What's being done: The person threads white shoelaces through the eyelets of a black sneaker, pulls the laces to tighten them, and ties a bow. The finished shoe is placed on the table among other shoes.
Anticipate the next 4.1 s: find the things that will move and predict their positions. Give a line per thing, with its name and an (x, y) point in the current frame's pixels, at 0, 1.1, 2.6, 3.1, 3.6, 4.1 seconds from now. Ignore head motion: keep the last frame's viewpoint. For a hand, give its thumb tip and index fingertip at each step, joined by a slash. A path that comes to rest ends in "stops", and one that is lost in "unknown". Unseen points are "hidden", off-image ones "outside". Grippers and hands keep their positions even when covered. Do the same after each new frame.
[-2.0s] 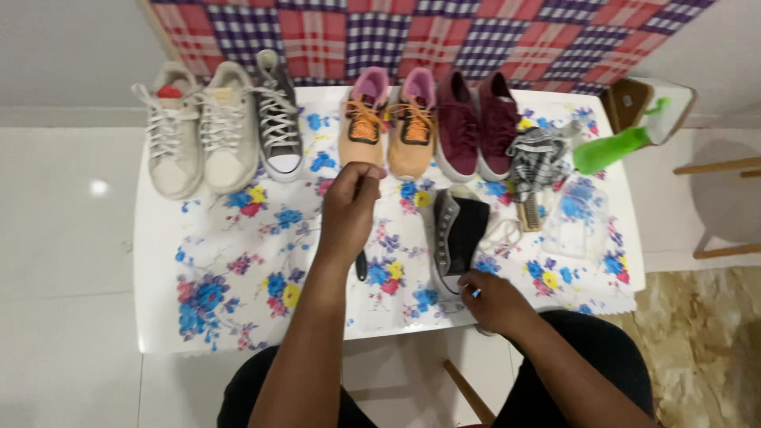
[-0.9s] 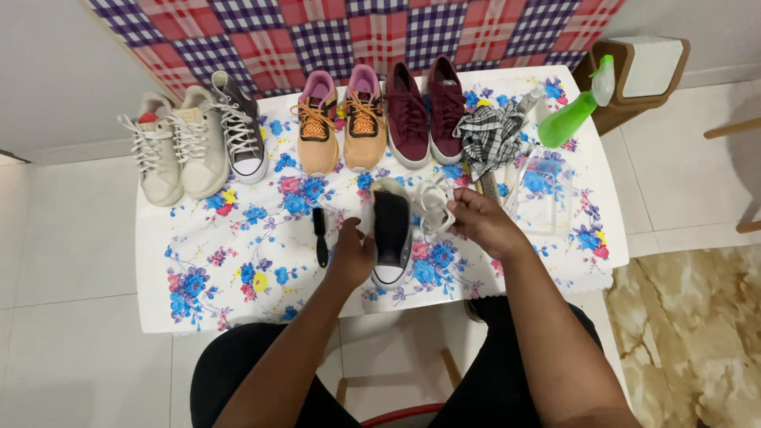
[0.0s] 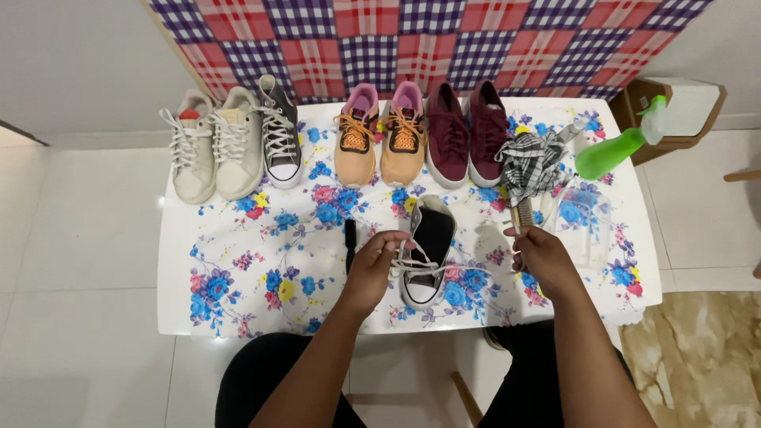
white shoelace: (426, 266) (422, 261) (472, 249) (489, 247) stops
left hand: (388, 242)/(405, 233) (390, 236)/(413, 232) (421, 261)/(420, 266) (438, 286)/(427, 279) (436, 281)/(433, 280) (434, 281)/(431, 279)
right hand: (520, 240)/(509, 236) (451, 250)/(443, 257) (429, 272)/(423, 259) (461, 270)/(459, 274) (444, 276)/(444, 273) (443, 274)/(446, 273)

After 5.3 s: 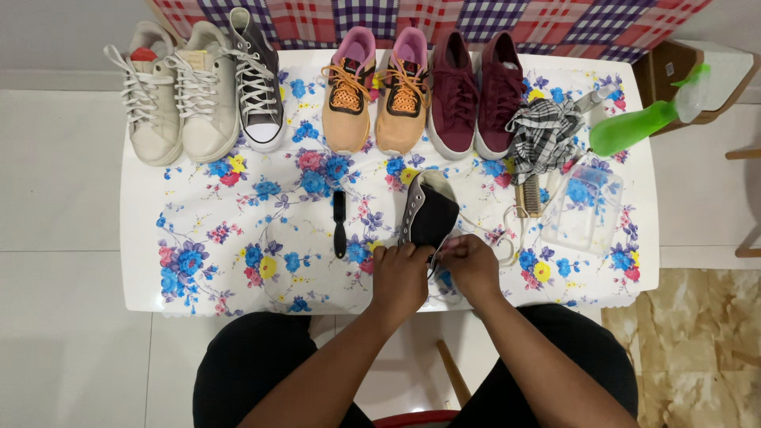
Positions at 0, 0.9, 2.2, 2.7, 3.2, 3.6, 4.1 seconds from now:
black high-top sneaker: (429, 221) (427, 217) (424, 222) (425, 220) (426, 219) (425, 221) (427, 246)
white shoelace: (493, 238) (483, 242) (484, 242) (485, 241) (489, 240) (488, 245) (427, 277)
left hand: (425, 265)/(432, 252) (414, 267)/(416, 255) (391, 252)/(397, 249) (391, 252)/(395, 247) (387, 252)/(393, 248) (396, 252)/(400, 254) (357, 273)/(371, 272)
right hand: (443, 257)/(446, 247) (423, 266)/(419, 242) (413, 250)/(409, 244) (411, 253)/(409, 244) (410, 253)/(403, 248) (411, 253)/(404, 243) (466, 294)/(460, 278)

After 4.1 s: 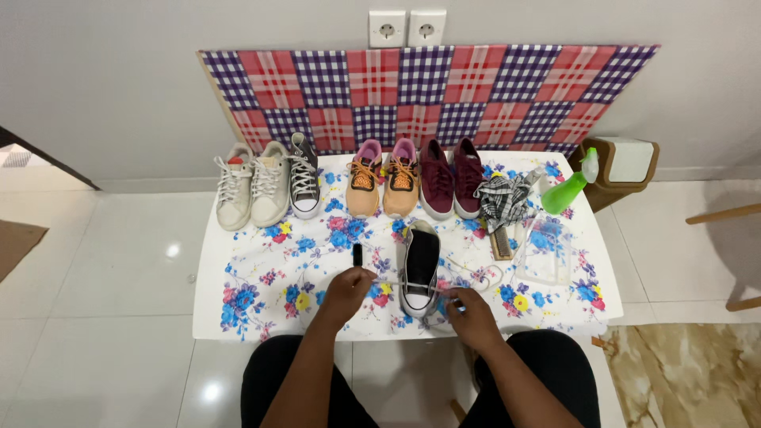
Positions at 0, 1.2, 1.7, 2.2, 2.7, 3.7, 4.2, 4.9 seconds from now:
black high-top sneaker: (420, 269) (417, 260) (418, 259) (420, 256) (416, 259) (402, 250) (405, 257) (404, 258)
white shoelace: (419, 287) (395, 275) (412, 277) (415, 277) (406, 276) (388, 264) (398, 275) (400, 280)
left hand: (367, 276)/(377, 279) (316, 263)/(317, 264) (393, 268)/(393, 279) (393, 270)/(394, 269) (327, 248)/(338, 248) (344, 240)/(354, 243) (373, 259)/(378, 264) (379, 279)/(378, 273)
right hand: (451, 304)/(447, 294) (416, 288)/(434, 287) (414, 290)/(431, 288) (414, 288)/(430, 287) (429, 290)/(452, 282) (489, 232)/(487, 235) (467, 253)/(458, 248) (402, 292)/(425, 282)

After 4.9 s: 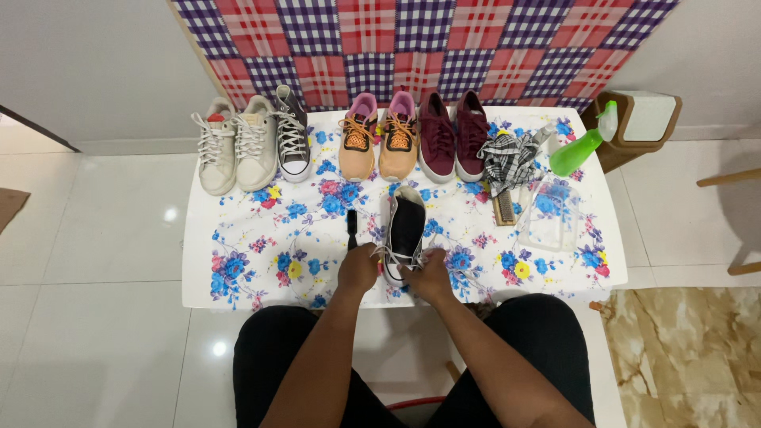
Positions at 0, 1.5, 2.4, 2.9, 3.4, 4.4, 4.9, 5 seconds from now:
black high-top sneaker: (404, 233) (400, 243) (398, 258) (398, 258) (398, 258) (400, 232) stops
white shoelace: (400, 256) (387, 258) (395, 263) (413, 204) (434, 219) (399, 254) stops
left hand: (378, 255)/(377, 248) (337, 241)/(333, 242) (324, 232)/(333, 236) (380, 170)/(405, 172) (402, 165)/(429, 170) (377, 261)/(376, 252) (366, 256)/(370, 255) (364, 254)/(368, 252)
right hand: (402, 269)/(426, 257) (416, 274)/(418, 266) (432, 220)/(427, 206) (444, 190)/(439, 173) (444, 172)/(480, 108) (392, 278)/(419, 263) stops

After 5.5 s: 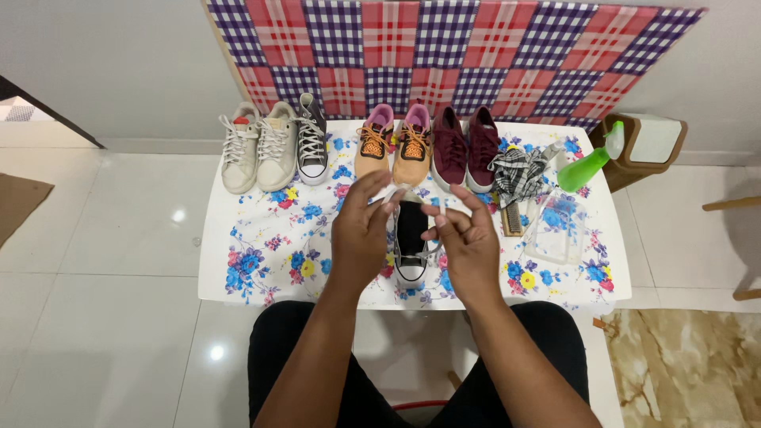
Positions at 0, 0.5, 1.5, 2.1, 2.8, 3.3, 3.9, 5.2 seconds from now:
white shoelace: (416, 252) (460, 210) (438, 215) (441, 225) (411, 259) (398, 261) (391, 260) (384, 248)
left hand: (386, 203)/(385, 174) (437, 142)/(400, 85) (446, 132)/(395, 103) (457, 134)/(416, 109) (394, 256)/(385, 245) (393, 258)/(393, 255) (385, 254)/(392, 251) (331, 231)/(339, 230)
right hand: (440, 218)/(451, 189) (472, 153)/(472, 142) (452, 149)/(444, 142) (467, 145)/(464, 134) (447, 236)/(442, 230) (407, 255)/(406, 254) (402, 257)/(399, 254) (428, 243)/(431, 240)

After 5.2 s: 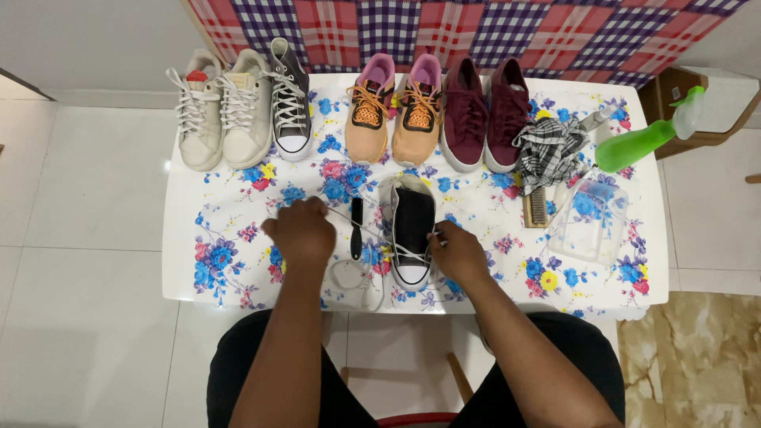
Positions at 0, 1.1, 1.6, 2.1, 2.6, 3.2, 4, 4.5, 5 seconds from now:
white shoelace: (378, 240) (367, 237) (340, 235) (340, 234) (386, 243) (346, 233) (351, 235) stops
left hand: (313, 221)/(323, 218) (295, 213)/(303, 212) (376, 268)/(368, 249) (375, 265)/(364, 259) (393, 235)/(400, 241) (414, 244)/(417, 245) (423, 255)/(422, 255) (425, 247)/(423, 250) (425, 245)/(423, 250)
right hand: (431, 237)/(435, 230) (430, 237)/(434, 235) (431, 236)/(435, 234) (431, 236)/(435, 236) (425, 238)/(429, 231) (432, 247)/(437, 246) stops

